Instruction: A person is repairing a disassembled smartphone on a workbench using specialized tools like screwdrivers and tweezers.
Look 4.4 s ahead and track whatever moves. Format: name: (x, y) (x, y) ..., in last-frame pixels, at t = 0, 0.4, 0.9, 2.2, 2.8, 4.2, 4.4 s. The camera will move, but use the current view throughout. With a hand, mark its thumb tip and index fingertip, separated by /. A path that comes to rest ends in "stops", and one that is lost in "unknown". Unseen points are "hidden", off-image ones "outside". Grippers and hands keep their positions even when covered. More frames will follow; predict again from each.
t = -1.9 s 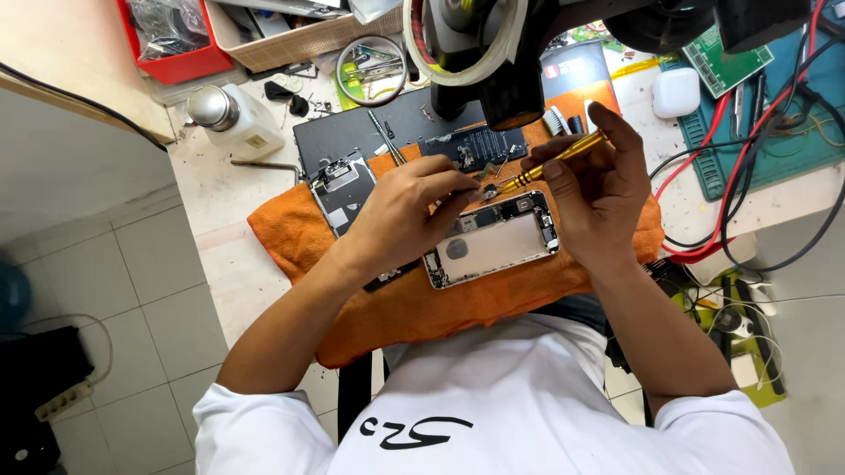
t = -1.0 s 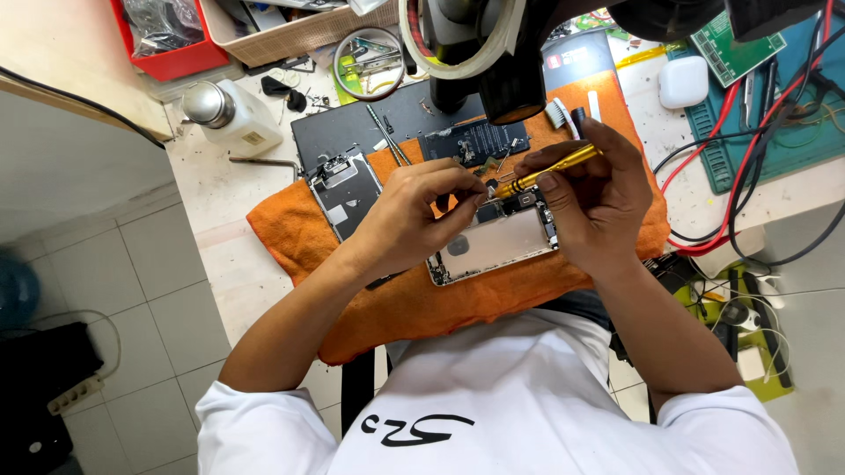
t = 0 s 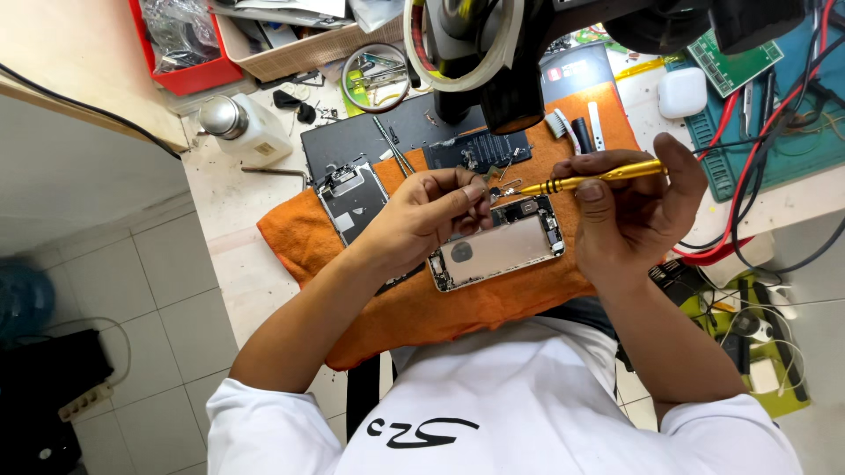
gold precision screwdriver: (590, 178) (583, 176) (580, 177) (596, 177) (552, 173) (492, 205) (495, 204)
left hand: (478, 191)/(479, 202) (478, 192)/(479, 203) (478, 189)/(483, 201) (493, 204)/(485, 217) (482, 224)/(485, 226) (477, 223)/(481, 226) (469, 223)/(470, 235)
right hand: (591, 184)/(661, 142) (583, 181)/(649, 138) (582, 180)/(647, 147) (595, 178)/(653, 140) (536, 180)/(551, 144) (511, 200)/(515, 203) (516, 201)/(498, 192)

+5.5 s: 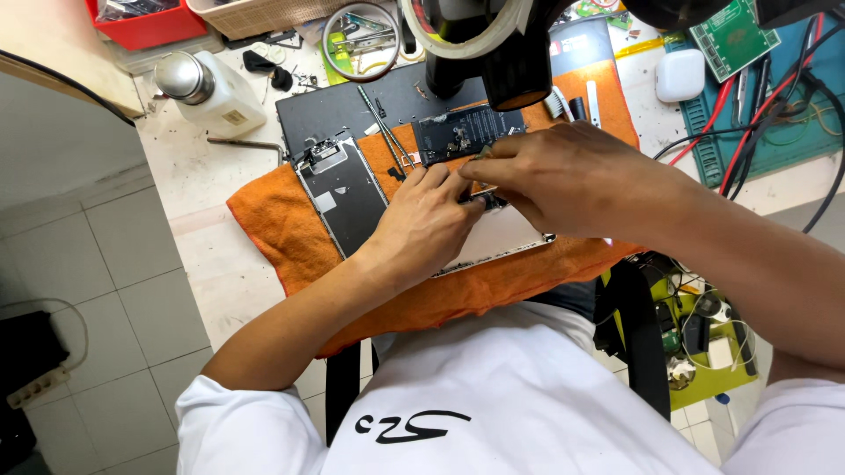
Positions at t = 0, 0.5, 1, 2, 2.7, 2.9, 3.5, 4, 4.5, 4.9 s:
gold precision screwdriver: (486, 190) (492, 191) (478, 204) (450, 231) (439, 233) (458, 223) (517, 192) (509, 195) (510, 185) (511, 186)
left hand: (464, 209)/(463, 214) (456, 191)/(467, 176) (416, 208)/(411, 217) (424, 220)/(413, 218) (419, 211)/(418, 213) (418, 212)/(411, 216) (415, 209)/(413, 211) (442, 180)/(456, 179) (445, 166)/(461, 173) (445, 172)/(462, 176)
right hand: (520, 186)/(467, 177) (523, 184)/(482, 162) (522, 190)/(481, 171) (463, 234)/(448, 231) (465, 232)/(464, 242) (468, 239)/(466, 247) (512, 197)/(513, 191) (510, 197)/(509, 190) (513, 185)/(512, 180) (513, 191)/(517, 180)

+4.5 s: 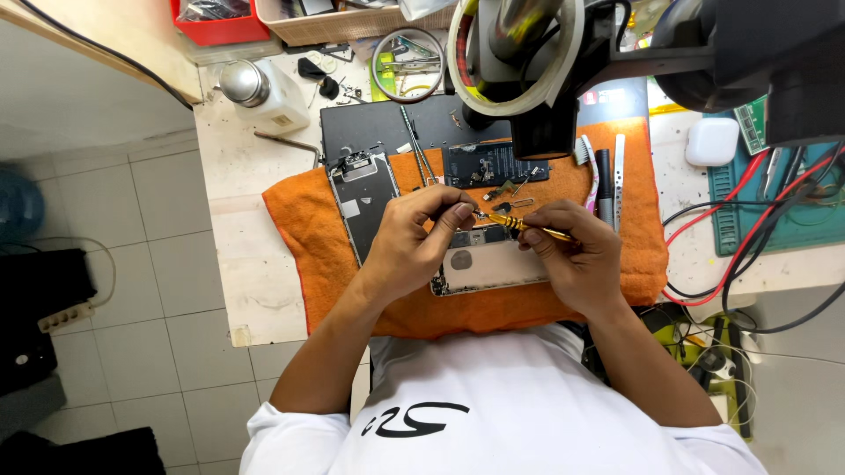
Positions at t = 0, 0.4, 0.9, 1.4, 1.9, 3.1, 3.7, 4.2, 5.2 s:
gold precision screwdriver: (523, 226) (524, 228) (525, 235) (525, 233) (543, 221) (551, 221) (578, 215) (570, 178) (564, 197)
left hand: (464, 201)/(478, 210) (463, 207)/(478, 212) (464, 208)/(479, 210) (465, 205)/(476, 214) (416, 188)/(429, 176) (453, 181)/(452, 184) (447, 179)/(448, 181) (496, 198)/(493, 205) (548, 223)/(538, 238)
right hand: (525, 226)/(525, 221) (525, 232)/(530, 223) (524, 237)/(526, 230) (527, 231)/(522, 225) (545, 223)/(544, 214) (559, 222)/(553, 213) (584, 216)/(578, 205) (578, 214)/(569, 187) (594, 211)/(609, 202)

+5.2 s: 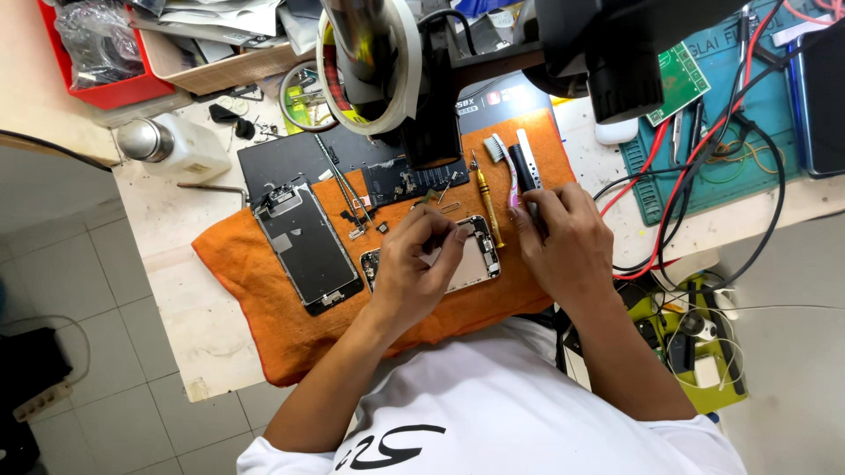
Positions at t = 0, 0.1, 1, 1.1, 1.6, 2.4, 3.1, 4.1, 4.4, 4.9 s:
black and silver screwdriver: (524, 178) (523, 178) (520, 178) (519, 181) (537, 201) (494, 236) (473, 249) (475, 249) (472, 247) (450, 245)
left hand: (461, 229)/(456, 245) (453, 226)/(452, 243) (426, 216)/(434, 226) (429, 219)/(436, 228) (459, 229)/(469, 236) (405, 241)/(420, 249) (394, 246)/(409, 256) (388, 251)/(411, 257) (377, 244)/(410, 255) (314, 262)/(319, 248)
right hand: (515, 208)/(527, 197) (519, 202)/(530, 191) (523, 204)/(533, 185) (522, 211)/(533, 185) (544, 232)/(534, 184) (477, 240)/(559, 179) (463, 248)/(534, 198) (463, 250)/(537, 193) (461, 251)/(533, 192) (447, 249)/(507, 183)

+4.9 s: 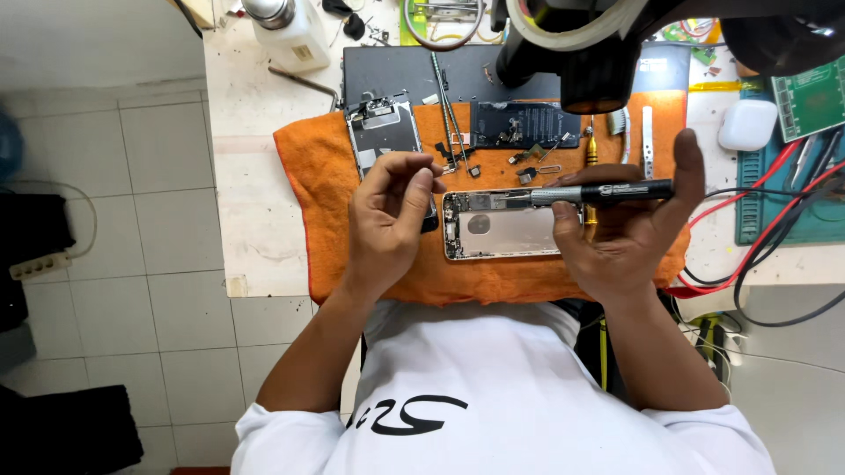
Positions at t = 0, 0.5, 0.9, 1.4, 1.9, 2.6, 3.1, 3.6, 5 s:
black and silver screwdriver: (589, 194) (524, 196) (509, 206) (508, 205) (504, 205) (449, 216) (459, 209) (452, 212) (447, 216)
left hand: (425, 178)/(432, 165) (462, 230)/(440, 202) (453, 235)/(444, 189) (454, 234)/(444, 198) (454, 234)/(444, 198) (452, 238)/(441, 205) (451, 238)/(441, 205) (452, 238)/(437, 208) (453, 238)/(435, 213)
right hand: (561, 204)/(682, 141) (508, 211)/(574, 142) (493, 217)/(550, 152) (494, 217)/(549, 152) (490, 217)/(538, 152) (455, 221)/(432, 200) (457, 220)/(443, 202) (450, 218)/(445, 205) (448, 223)/(469, 217)

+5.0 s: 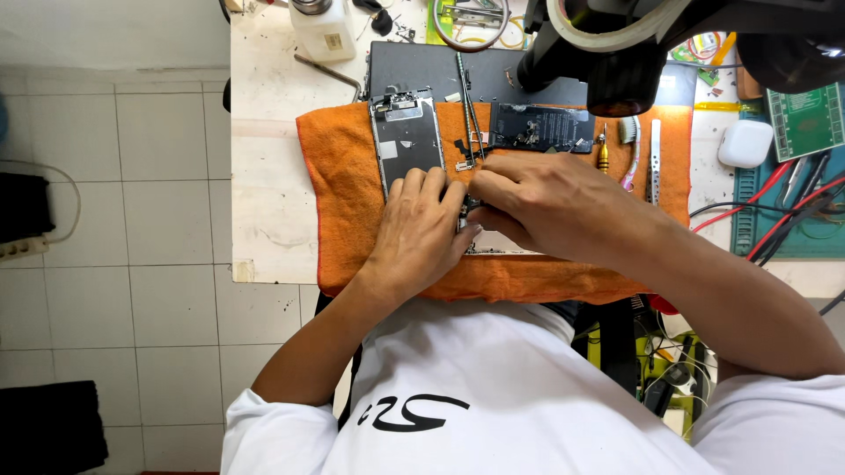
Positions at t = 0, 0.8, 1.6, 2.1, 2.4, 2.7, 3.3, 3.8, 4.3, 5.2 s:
left hand: (471, 232)/(455, 206) (471, 231)/(455, 208) (471, 216)/(455, 202) (479, 219)/(459, 197) (477, 220)/(458, 196) (477, 225)/(458, 197) (478, 227)/(460, 195) (466, 224)/(451, 210) (458, 221)/(448, 217) (483, 217)/(480, 217)
right hand: (476, 212)/(498, 206) (477, 207)/(496, 207) (482, 217)/(470, 204) (489, 218)/(474, 207) (490, 220)/(453, 204) (496, 214)/(452, 197) (493, 208)/(468, 187) (475, 204)/(496, 198) (485, 213)/(495, 201) (484, 212)/(467, 196)

